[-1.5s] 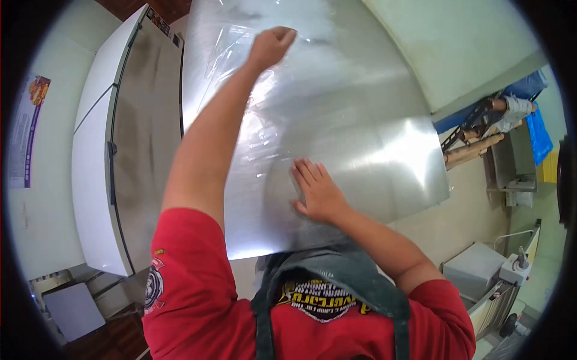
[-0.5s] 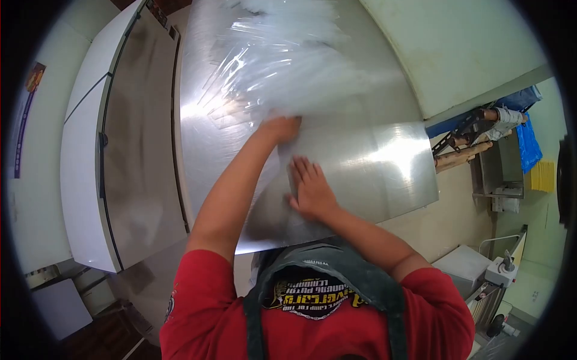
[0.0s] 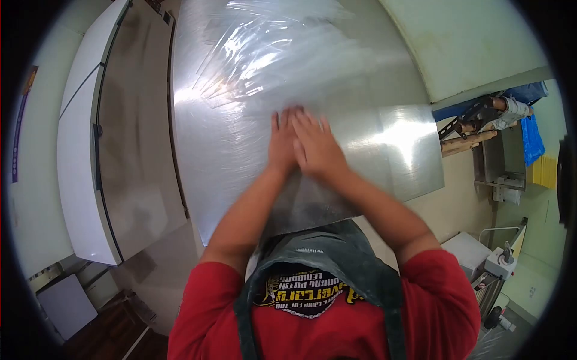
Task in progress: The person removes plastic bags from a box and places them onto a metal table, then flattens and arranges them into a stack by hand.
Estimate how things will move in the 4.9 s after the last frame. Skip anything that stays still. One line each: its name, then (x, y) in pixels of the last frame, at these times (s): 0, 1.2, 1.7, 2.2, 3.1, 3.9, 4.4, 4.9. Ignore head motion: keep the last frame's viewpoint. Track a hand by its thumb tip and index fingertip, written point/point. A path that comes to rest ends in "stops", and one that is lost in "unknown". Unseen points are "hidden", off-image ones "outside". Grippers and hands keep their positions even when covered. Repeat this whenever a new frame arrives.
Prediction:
pile of clear plastic bags: (275, 49) (282, 63) (288, 57) (283, 71) (264, 71) (267, 69) (272, 70) (278, 54)
left hand: (310, 135)/(304, 111) (324, 180)/(311, 153) (303, 96)/(294, 93) (317, 150)/(311, 122) (300, 100)/(290, 93) (303, 100)/(292, 100) (323, 169)/(314, 143) (314, 138)/(311, 119)
right hand: (293, 146)/(296, 116) (282, 114)/(290, 99) (303, 198)/(306, 167) (301, 123)/(305, 106) (298, 189)/(301, 163) (301, 199)/(304, 171) (279, 106)/(287, 94) (294, 137)/(298, 111)

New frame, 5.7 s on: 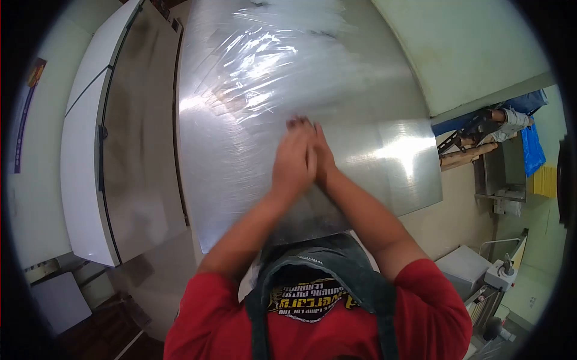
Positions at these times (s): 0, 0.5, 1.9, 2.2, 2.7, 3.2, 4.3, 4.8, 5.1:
pile of clear plastic bags: (279, 63) (270, 73) (268, 85) (268, 85) (268, 85) (268, 85) (268, 85) (284, 53) (277, 50)
left hand: (311, 147)/(310, 130) (302, 118)/(294, 119) (315, 173)/(304, 146) (303, 124)/(296, 112) (310, 154)/(302, 128) (312, 185)/(302, 161) (304, 156)/(293, 131) (309, 191)/(293, 165) (302, 158)/(291, 131)
right hand: (286, 148)/(291, 123) (299, 213)/(302, 186) (285, 129)/(289, 111) (292, 203)/(295, 175) (290, 136)/(294, 115) (280, 130)/(286, 116) (288, 144)/(294, 121) (277, 124)/(282, 111) (292, 168)/(292, 142)

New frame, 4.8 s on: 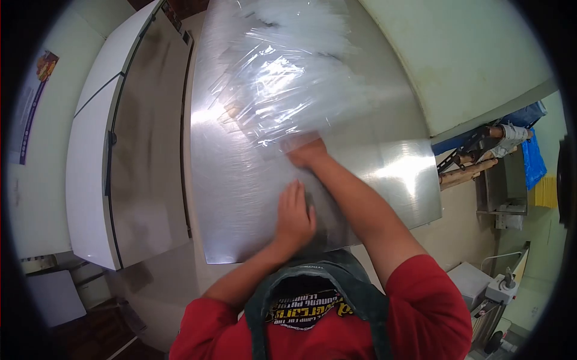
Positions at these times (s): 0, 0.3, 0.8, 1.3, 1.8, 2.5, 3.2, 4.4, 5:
pile of clear plastic bags: (293, 76) (287, 73) (290, 69) (289, 67) (291, 68) (289, 82) (297, 89) (291, 76) (294, 76)
left hand: (313, 207)/(299, 183) (307, 177)/(297, 151) (318, 210)/(307, 187) (307, 150)/(300, 134) (319, 193)/(308, 168) (325, 214)/(313, 186) (317, 220)/(308, 197) (309, 138)/(299, 136) (323, 189)/(314, 164)
right hand: (285, 144)/(289, 131) (298, 186)/(299, 161) (289, 146)/(295, 128) (299, 230)/(302, 202) (291, 152)/(296, 131) (281, 131)/(286, 125) (288, 141)/(295, 133) (299, 224)/(304, 197) (300, 151)/(305, 142)

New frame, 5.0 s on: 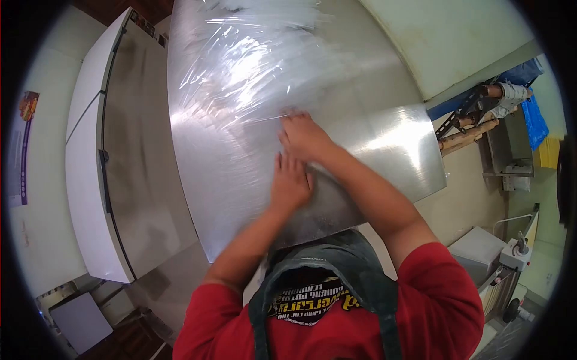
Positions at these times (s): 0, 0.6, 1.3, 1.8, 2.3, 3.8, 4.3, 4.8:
pile of clear plastic bags: (261, 58) (263, 68) (250, 74) (251, 85) (249, 86) (249, 51) stops
left hand: (312, 171)/(299, 146) (321, 204)/(307, 181) (295, 166)/(284, 143) (280, 120)/(269, 116) (309, 194)/(296, 170) (313, 204)/(301, 182) (295, 172)/(285, 154) (286, 138)/(279, 134)
right hand: (281, 135)/(285, 125) (270, 128)/(278, 118) (280, 139)/(282, 122) (290, 204)/(292, 177) (281, 137)/(284, 127) (272, 135)/(276, 131) (283, 169)/(280, 148) (288, 221)/(281, 202)

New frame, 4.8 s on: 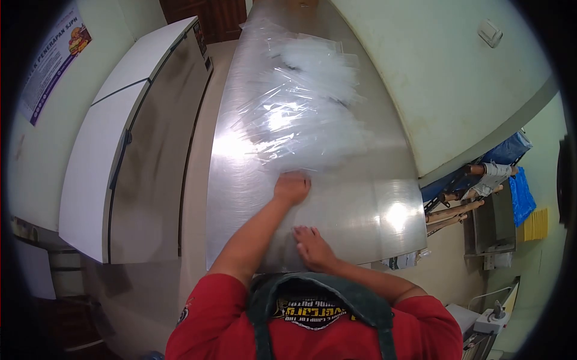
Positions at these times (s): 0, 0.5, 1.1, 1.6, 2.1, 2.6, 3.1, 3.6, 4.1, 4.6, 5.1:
left hand: (309, 183)/(303, 180) (313, 235)/(306, 212) (307, 218)/(299, 206) (312, 185)/(303, 171) (313, 236)/(307, 213) (304, 174)/(299, 165) (304, 189)/(297, 173) (314, 240)/(307, 218) (311, 176)/(306, 176) (308, 209)/(301, 189) (314, 216)/(305, 199)
right hand: (296, 248)/(293, 231) (293, 179)/(300, 177) (290, 184)/(296, 174) (302, 249)/(306, 227) (295, 171)/(301, 165) (292, 215)/(299, 190) (300, 217)/(306, 198) (289, 172)/(298, 170) (299, 240)/(305, 215) (300, 192)/(306, 176) (292, 180)/(297, 169)

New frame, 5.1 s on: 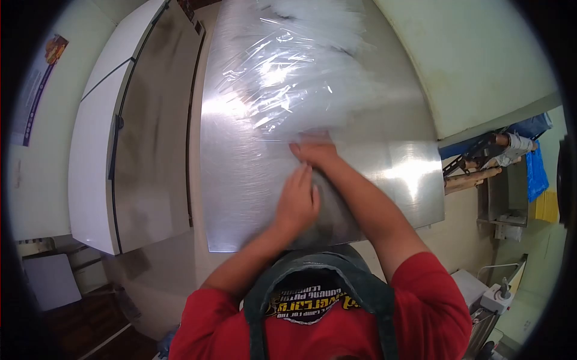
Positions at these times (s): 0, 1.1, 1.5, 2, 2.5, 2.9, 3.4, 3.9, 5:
pile of clear plastic bags: (293, 65) (304, 50) (308, 35) (313, 33) stops
left hand: (319, 189)/(308, 168) (296, 95)/(294, 84) (304, 62)/(302, 51) (327, 152)/(316, 128) (327, 185)/(317, 161) (319, 140)/(306, 117) (333, 204)/(323, 178) (318, 172)/(313, 155) (320, 171)/(307, 145)
right hand: (294, 145)/(299, 131) (301, 97)/(303, 87) (304, 61)/(304, 51) (317, 113)/(321, 102) (303, 147)/(311, 121) (310, 196)/(321, 169) (306, 125)/(315, 105) (301, 170)/(310, 142) (306, 148)/(314, 124)

